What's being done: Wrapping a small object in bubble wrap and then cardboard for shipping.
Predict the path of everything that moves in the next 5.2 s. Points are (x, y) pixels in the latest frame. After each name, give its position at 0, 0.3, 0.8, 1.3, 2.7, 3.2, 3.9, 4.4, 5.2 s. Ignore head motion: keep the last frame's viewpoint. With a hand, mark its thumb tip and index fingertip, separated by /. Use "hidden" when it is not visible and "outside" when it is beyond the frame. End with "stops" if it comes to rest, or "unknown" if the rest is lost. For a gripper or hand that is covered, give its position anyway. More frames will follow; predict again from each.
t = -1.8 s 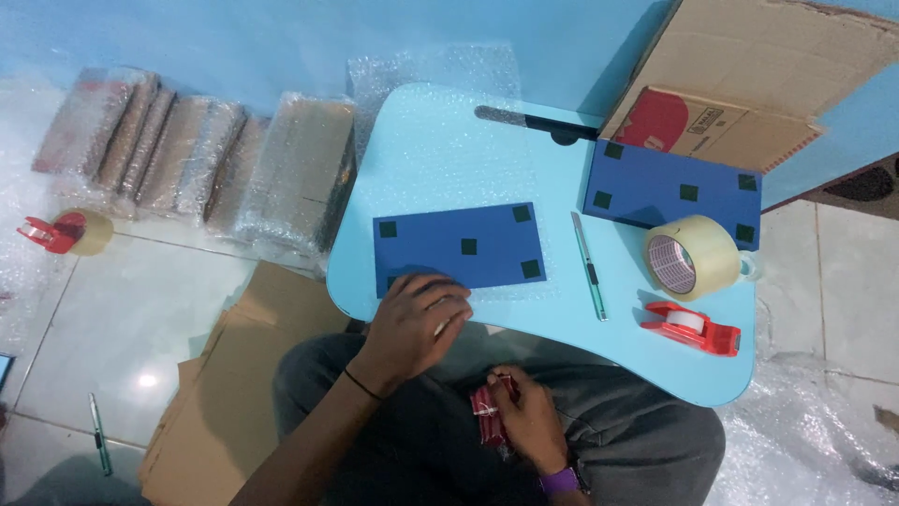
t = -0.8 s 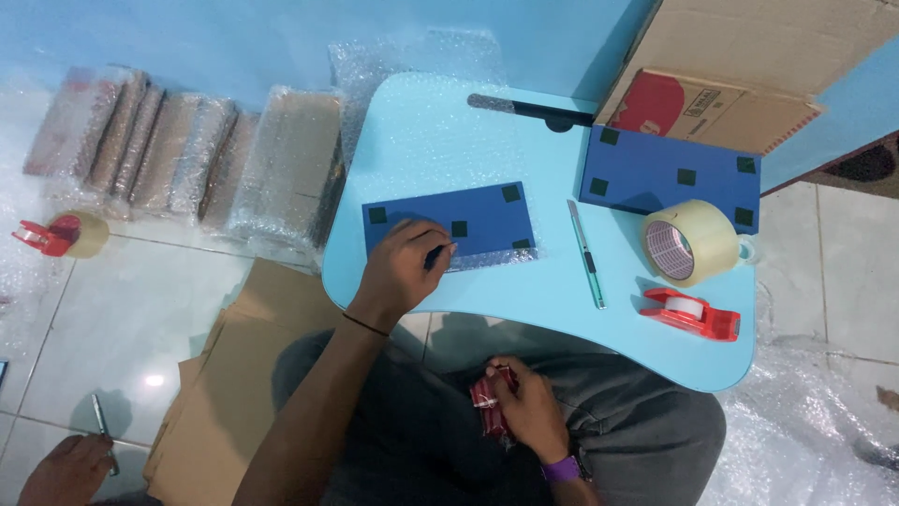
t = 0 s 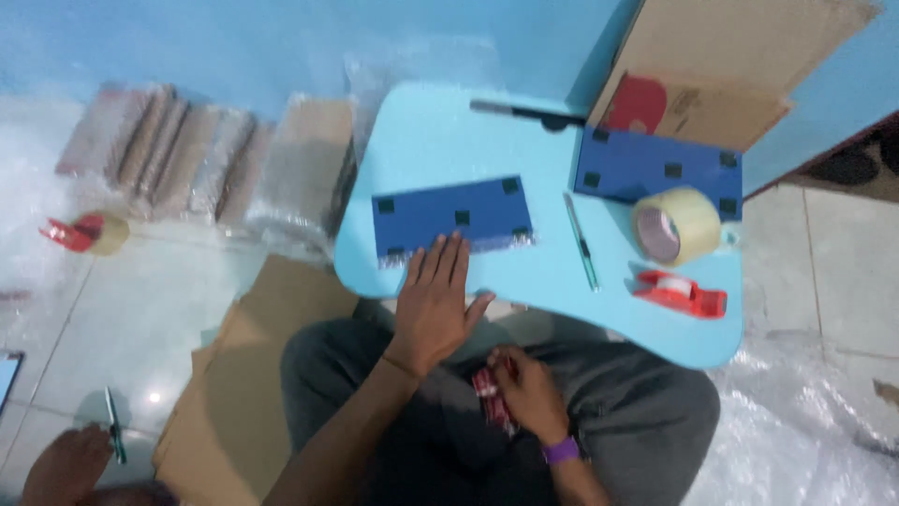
blue rectangular panel with black pads: (452, 219) (453, 224) (451, 254) (456, 287) (440, 291) (432, 238) (434, 226) (436, 250) (432, 245)
clear bubble wrap sheet: (438, 152) (438, 160) (426, 186) (436, 217) (435, 229) (429, 209) (430, 200) (432, 216) (427, 211)
red plaid cloth: (492, 396) (493, 402) (482, 417) (499, 423) stops
left hand: (491, 290)/(464, 240) (482, 297)/(454, 244) (426, 318)/(446, 281) (429, 336)/(455, 317) (352, 318)/(355, 311) (324, 234)/(346, 227) (340, 190)/(342, 219) (349, 222)/(350, 225) (359, 209)/(360, 191)
right hand: (499, 370)/(493, 358) (495, 381)/(493, 367) (473, 424)/(487, 379) (494, 324)/(483, 308) (520, 306)/(530, 293) (529, 219)/(531, 213) (529, 191)/(531, 169) (519, 208)/(520, 195) (514, 205)/(513, 193)

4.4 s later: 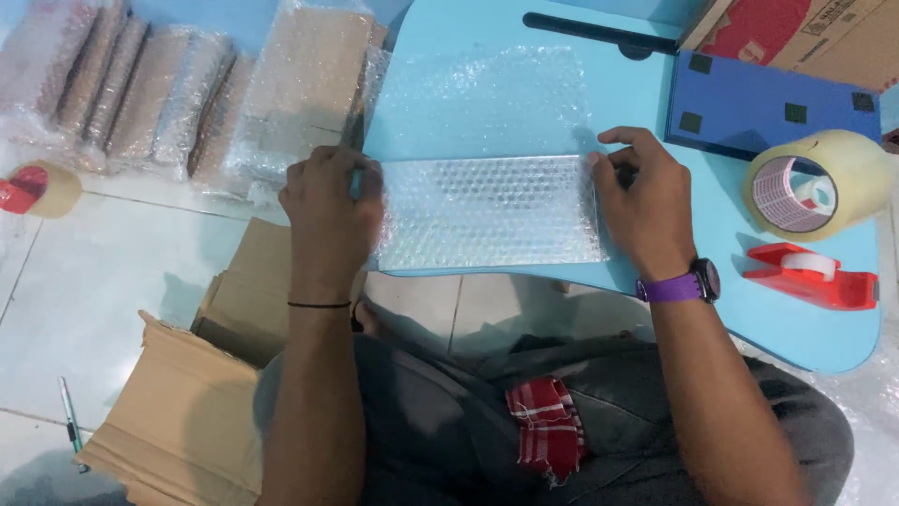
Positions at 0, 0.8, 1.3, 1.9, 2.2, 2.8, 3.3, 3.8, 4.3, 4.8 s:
blue rectangular panel with black pads: (486, 211) (487, 204) (483, 207) (486, 210) (482, 212) (484, 214) (484, 216) (497, 235) (508, 242) (518, 254)
clear bubble wrap sheet: (485, 166) (484, 157) (484, 157) (489, 159) (481, 161) (481, 164) (484, 168) (491, 186) (507, 194) (517, 204)
red plaid cloth: (546, 424) (546, 424) (546, 424) (546, 424) (546, 424) (546, 424) (546, 424) (546, 424) (546, 424) (524, 441)
left hand: (374, 168)/(374, 173) (393, 147)/(397, 122) (424, 151)/(449, 130) (418, 155)/(449, 124) (464, 208)/(470, 141) (409, 210)/(382, 156) (475, 273)/(457, 204) (394, 285)/(422, 240) (363, 277)/(403, 242) (343, 259)/(344, 242)
right hand: (600, 160)/(601, 143) (600, 154)/(599, 137) (446, 188)/(441, 163) (456, 189)/(442, 166) (472, 244)/(465, 180) (483, 233)/(492, 176) (501, 235)/(503, 183) (521, 259)/(518, 202) (547, 297)/(530, 240) (504, 448)/(499, 393)

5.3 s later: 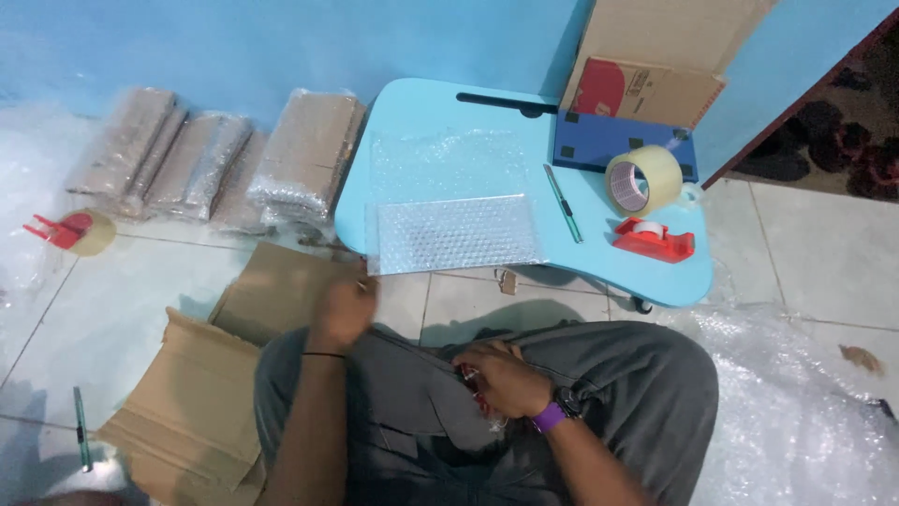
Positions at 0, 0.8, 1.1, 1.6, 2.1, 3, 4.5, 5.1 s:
red plaid cloth: (479, 392) (502, 381) (502, 381) (502, 381) (502, 381) (502, 381) hidden (507, 241)
left hand: (370, 283)/(368, 287) (423, 333)/(424, 320) (426, 333)/(428, 325) (420, 331)/(417, 329) (419, 330)/(414, 333) (420, 338)/(413, 334) (456, 334)/(458, 308) (475, 300)/(489, 299)
right hand: (477, 382)/(456, 369) (471, 355)/(445, 332) (460, 337)/(457, 320) (484, 325)/(480, 307) (486, 314)/(487, 306) (476, 317)/(486, 320) (460, 339)/(458, 328) (457, 229)/(451, 201)

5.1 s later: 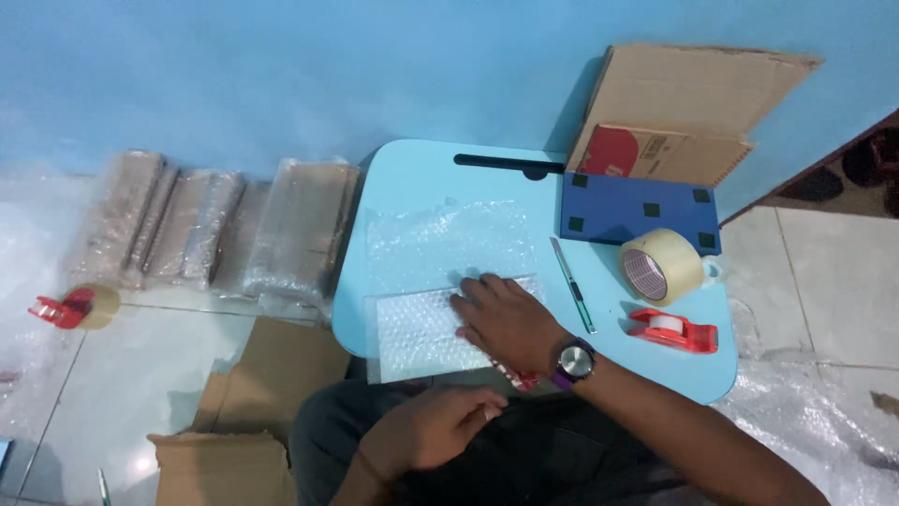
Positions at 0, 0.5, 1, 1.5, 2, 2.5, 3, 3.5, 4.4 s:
blue rectangular panel with black pads: (459, 330) (460, 326) (457, 334) (462, 345) (468, 354) (468, 353) (458, 330) (444, 272) (439, 275)
clear bubble wrap sheet: (454, 291) (454, 287) (450, 292) (454, 306) (462, 306) (468, 307) (456, 289) (445, 265) (441, 272)
red plaid cloth: (518, 377) (549, 350) (582, 324) stops
left hand: (485, 418)/(500, 411) (459, 373)/(459, 314) (454, 386)/(452, 324) (456, 290)/(462, 258) (447, 236)/(444, 224) (443, 228)/(451, 226) (441, 229)/(448, 221) (437, 222)/(447, 226) (428, 245)/(439, 249)
right hand: (463, 331)/(454, 298) (509, 303)/(504, 292) (480, 390)/(458, 342) (497, 381)/(461, 354) (502, 390)/(468, 363) (506, 389)/(474, 362) (495, 337)/(478, 318) (484, 268)/(463, 237) (473, 250)/(459, 216)

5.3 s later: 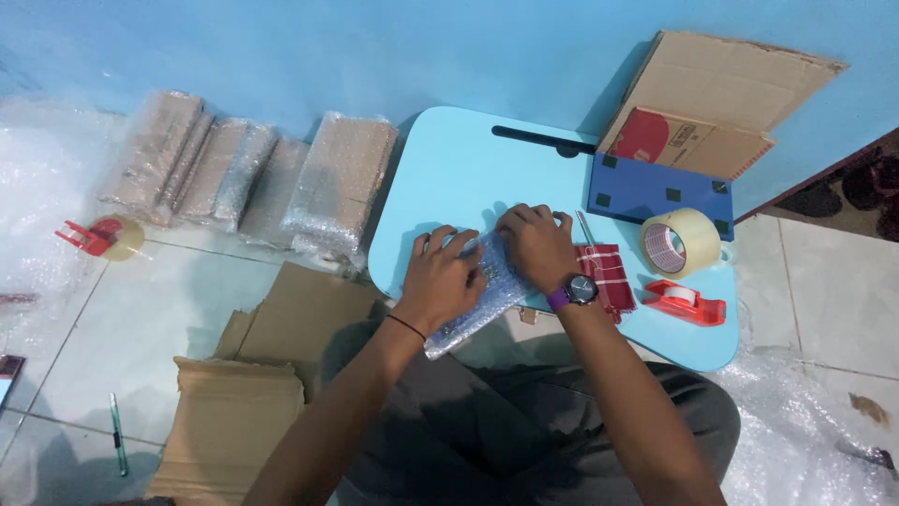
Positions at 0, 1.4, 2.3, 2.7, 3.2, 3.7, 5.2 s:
blue rectangular panel with black pads: (476, 287) (483, 288) (479, 265) (492, 265) (500, 254) (507, 257) (507, 257)
clear bubble wrap sheet: (476, 287) (483, 288) (479, 268) (492, 267) (500, 257) stops
left hand: (476, 272)/(480, 254) (433, 347)/(428, 328) (437, 323)/(444, 330) (453, 328)/(445, 311) (493, 355)/(481, 322) (498, 383)/(507, 356) (497, 388)/(504, 350)
right hand: (508, 233)/(502, 231) (495, 423)/(493, 401) (474, 360)/(462, 343) (474, 369)/(469, 362) (479, 369)/(473, 356) stops

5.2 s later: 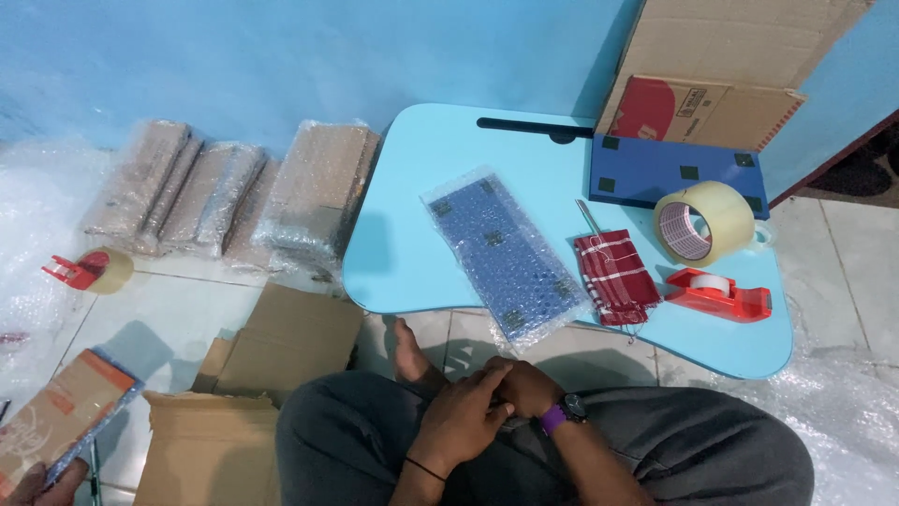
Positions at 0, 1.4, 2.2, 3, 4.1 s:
blue rectangular panel with black pads: (504, 256) (503, 259) (455, 275) (460, 280) (504, 263)
clear bubble wrap sheet: (504, 257) (503, 260) (455, 275) (460, 284) (504, 263)
left hand: (503, 410)/(508, 365) (456, 314)/(498, 274) (504, 311)/(479, 282) (518, 233)/(453, 209) (410, 235)/(384, 197)
right hand: (490, 388)/(485, 373) (488, 391)/(483, 375) (493, 390)/(488, 372) (486, 383)/(483, 373) (563, 303)/(555, 312)

